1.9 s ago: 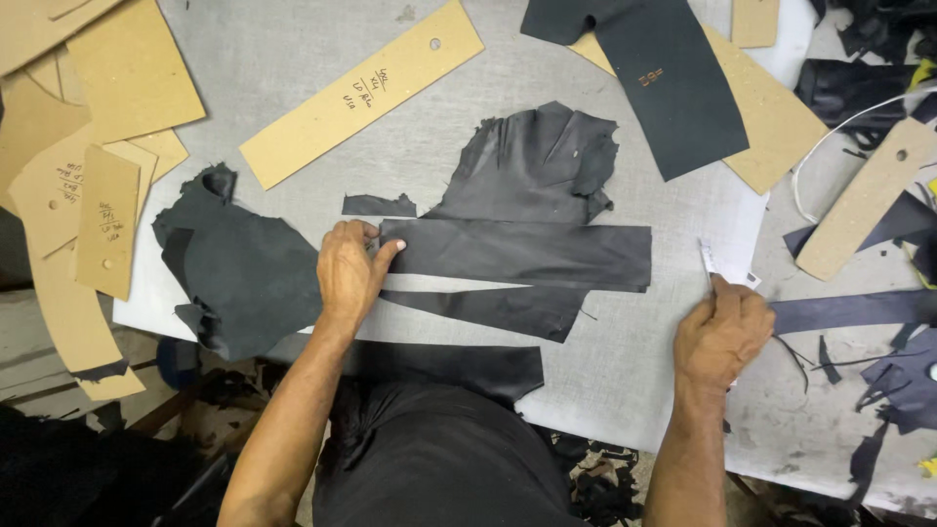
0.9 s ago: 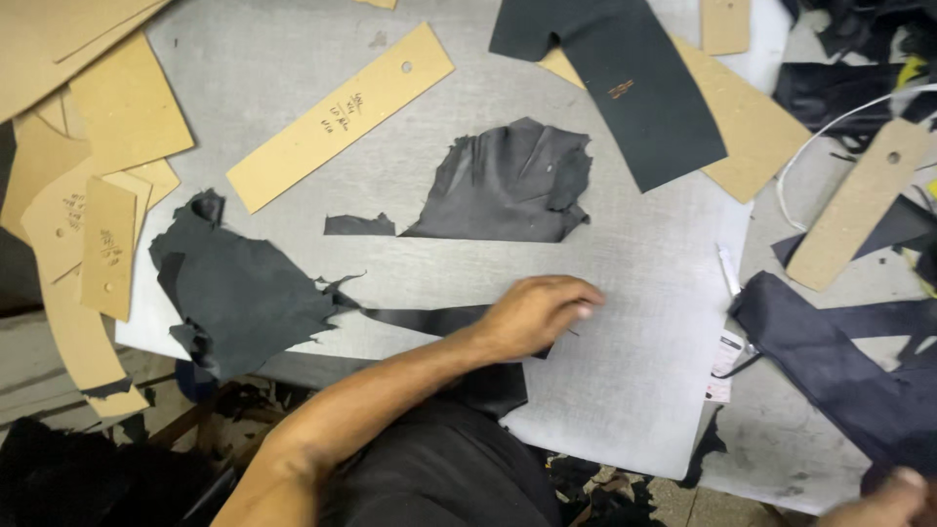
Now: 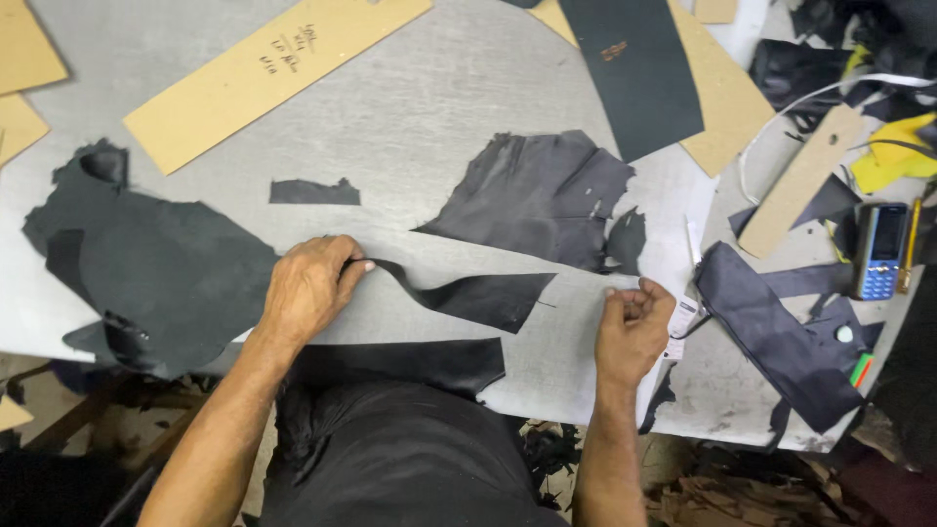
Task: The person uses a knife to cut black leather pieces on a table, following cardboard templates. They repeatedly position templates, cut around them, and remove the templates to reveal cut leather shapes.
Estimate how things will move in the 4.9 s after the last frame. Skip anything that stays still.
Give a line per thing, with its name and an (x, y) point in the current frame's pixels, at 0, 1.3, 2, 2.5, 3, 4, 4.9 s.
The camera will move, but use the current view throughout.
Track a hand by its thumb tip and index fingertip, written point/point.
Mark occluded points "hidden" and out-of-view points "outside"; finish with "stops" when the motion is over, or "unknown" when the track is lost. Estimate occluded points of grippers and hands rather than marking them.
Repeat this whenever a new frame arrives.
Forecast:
metal cutting knife: (693, 242) (704, 238) (444, 278) (568, 300) (586, 295) (394, 264) (611, 295)
wrinkled black leather scrap: (542, 199) (540, 202) (540, 202) (540, 202) (551, 227) hidden hidden
large irregular black leather piece: (154, 271) (293, 253) (290, 243) (242, 213) (228, 217) (174, 229) (363, 214)
tapered black leather offcut: (483, 297) (525, 303) (530, 298) (527, 298) (549, 311) hidden hidden
left hand: (371, 268)/(354, 262) (408, 279)/(409, 249) (398, 265)/(394, 253) (400, 214)/(389, 187) (410, 269)/(420, 240) (61, 249)/(16, 219) (212, 268)/(165, 210)
right hand: (612, 289)/(639, 283) (707, 256)/(713, 240) (444, 301)/(445, 273) (565, 295)/(594, 284) (579, 303)/(599, 303) (384, 274)/(390, 257) (580, 296)/(591, 290)

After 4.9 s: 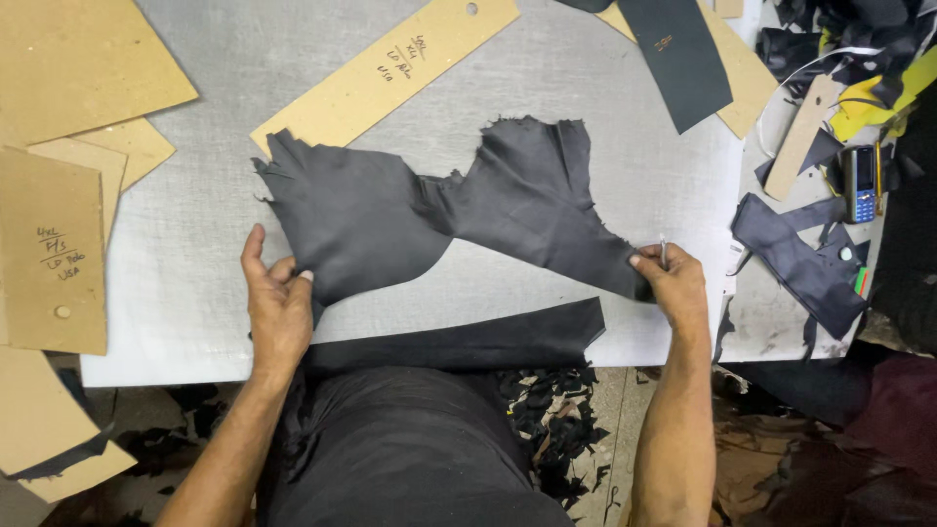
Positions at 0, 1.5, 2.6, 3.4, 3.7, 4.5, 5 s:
metal cutting knife: (663, 253) (631, 247) (640, 246) hidden hidden hidden hidden
large irregular black leather piece: (447, 208) (439, 249) (428, 245) (455, 221) (454, 237) stops
short darker rectangular cardboard template: (53, 252) (53, 252) (53, 252) (53, 252) (53, 252) (245, 194) (243, 211)
light rectangular cardboard template: (139, 146) (139, 146) (139, 146) (139, 146) (139, 146) (317, 209) (305, 216)
wide tapered cardboard template: (91, 161) (91, 161) (91, 161) (91, 161) (91, 161) (91, 161) outside
left hand: (306, 277)/(257, 226) (500, 277)/(490, 221) (541, 260)/(544, 202) (545, 196)/(561, 128) (289, 181)/(251, 129) (274, 253)/(218, 180) (30, 206)/(21, 156)

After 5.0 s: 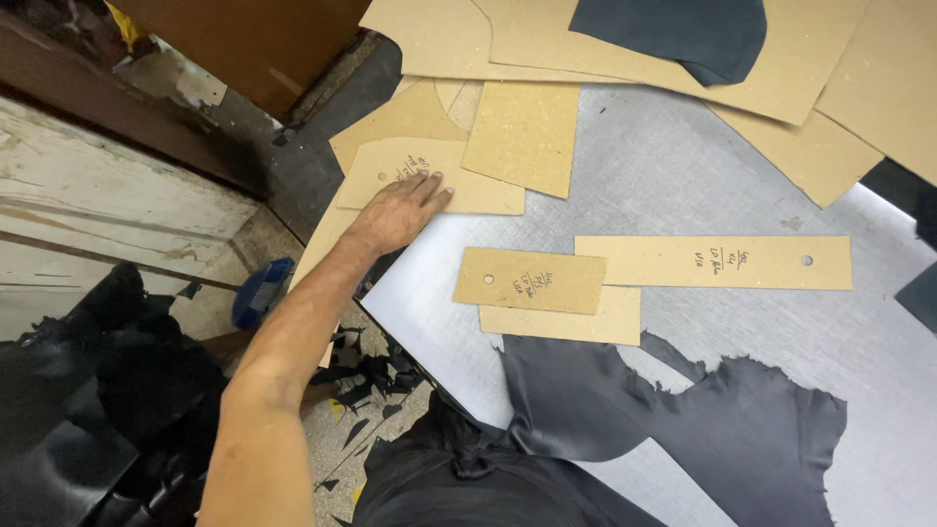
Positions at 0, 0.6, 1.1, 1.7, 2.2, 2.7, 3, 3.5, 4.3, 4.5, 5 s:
short darker rectangular cardboard template: (530, 280) (530, 280) (530, 280) (528, 277) (524, 272) (532, 257) (537, 260) (535, 262) (550, 265) (537, 250) (551, 268)
light rectangular cardboard template: (564, 318) (564, 318) (564, 318) (564, 318) (564, 318) (564, 318) (564, 318) (564, 318) (564, 318) (570, 269) (627, 308)
wide tapered cardboard template: (425, 177) (467, 190) (472, 208) stops
left hand: (433, 201)/(455, 177) (481, 208)/(499, 196) (486, 256)/(491, 249) (501, 297)/(512, 267) (484, 303)/(489, 262) (490, 322)/(492, 285) (506, 327)/(508, 282) (515, 325)/(519, 279) (521, 314)/(522, 293) (495, 281)/(501, 266) (522, 308)/(533, 291)

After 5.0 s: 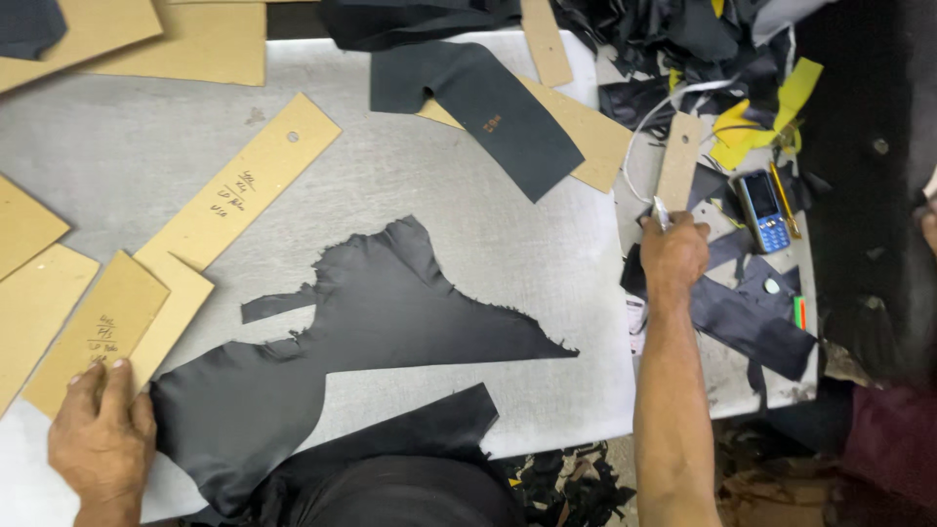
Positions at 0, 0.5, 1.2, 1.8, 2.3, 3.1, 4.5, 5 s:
metal cutting knife: (662, 215) (688, 260) (536, 141) outside outside (605, 348) (580, 342) (589, 364)
short darker rectangular cardboard template: (98, 335) (96, 334) (94, 344) (94, 344) (94, 344) (94, 344) (102, 321) (417, 340)
light rectangular cardboard template: (164, 315) (134, 346) stops
pale rounded cardboard template: (678, 164) (657, 201) (475, 179) stops
stack of dark leather panels: (417, 19) (417, 19) (417, 19) outside outside hidden hidden hidden
left hand: (135, 384)/(119, 365) (142, 384)/(121, 358) (245, 267)/(198, 227) (255, 245)/(202, 210) (255, 247)/(202, 213) (254, 233)/(204, 194) (120, 375)/(82, 347) (374, 322)/(378, 304)
right hand: (643, 213)/(677, 209) (652, 256)/(673, 253) (532, 153)/(553, 139) outside outside (586, 341)/(602, 329) (576, 333)/(583, 327) (579, 349)/(584, 346)

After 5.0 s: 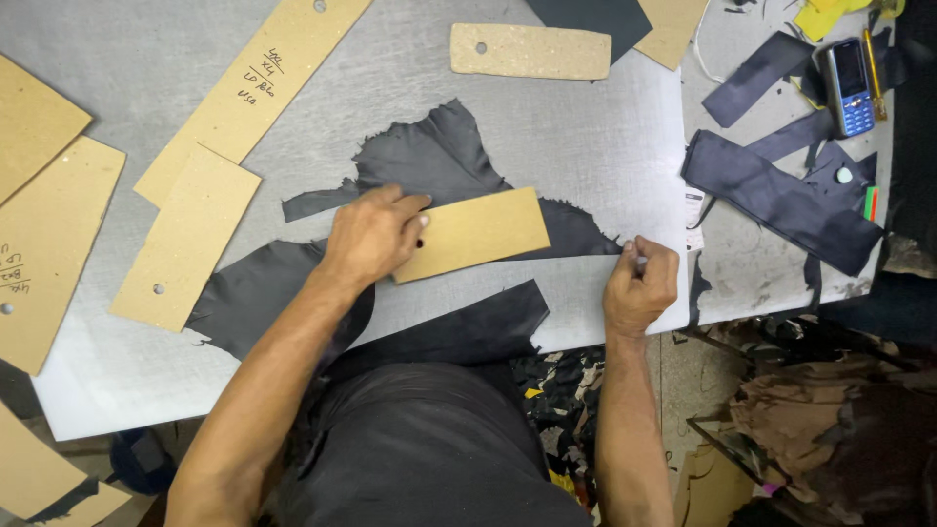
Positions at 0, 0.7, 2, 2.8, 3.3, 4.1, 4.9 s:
metal cutting knife: (640, 261) (556, 255) (630, 278) (542, 276) (530, 278) (534, 268) (536, 260)
short darker rectangular cardboard template: (466, 234) (487, 230) (623, 99) stops
light rectangular cardboard template: (187, 237) (187, 237) (308, 171) (458, 236) (455, 237) (455, 231) (452, 230)
left hand: (417, 220)/(419, 202) (282, 281)/(272, 260) (253, 197)/(252, 172) (374, 285)/(371, 261) (384, 276)/(378, 257) (387, 272)/(379, 252) (383, 267)/(378, 246)
right hand: (629, 245)/(635, 242) (542, 251)/(565, 235) (618, 272)/(626, 259) (537, 268)/(541, 247) (536, 270)/(534, 252) (532, 262)/(534, 247) (531, 254)/(533, 241)

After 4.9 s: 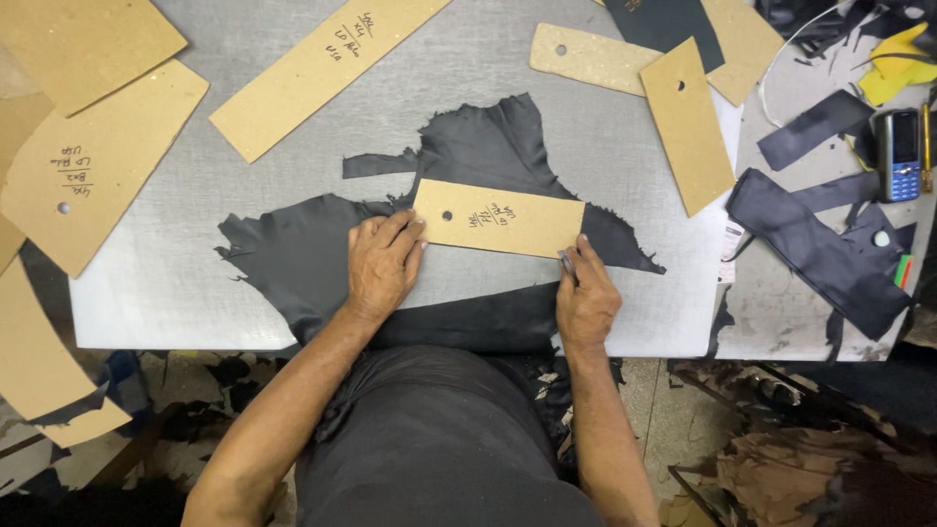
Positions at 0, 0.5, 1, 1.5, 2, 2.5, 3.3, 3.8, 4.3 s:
metal cutting knife: (570, 266) (585, 277) (507, 181) (451, 164) (688, 230) (594, 319) (538, 291) (539, 293) (551, 291)
light rectangular cardboard template: (498, 220) (494, 221) (494, 223) (508, 224) (493, 223) (476, 250) (494, 226) stops
left hand: (423, 243)/(423, 222) (420, 248)/(414, 224) (531, 304)/(513, 237) (533, 300)/(523, 239) (504, 277)/(510, 228) (483, 271)/(487, 257) (422, 249)/(420, 216) stops
right hand: (566, 260)/(570, 247) (572, 268)/(586, 249) (505, 194)/(476, 186) (454, 189)/(423, 183) (667, 221)/(674, 211) (572, 307)/(581, 275) (554, 284)/(548, 263) stops

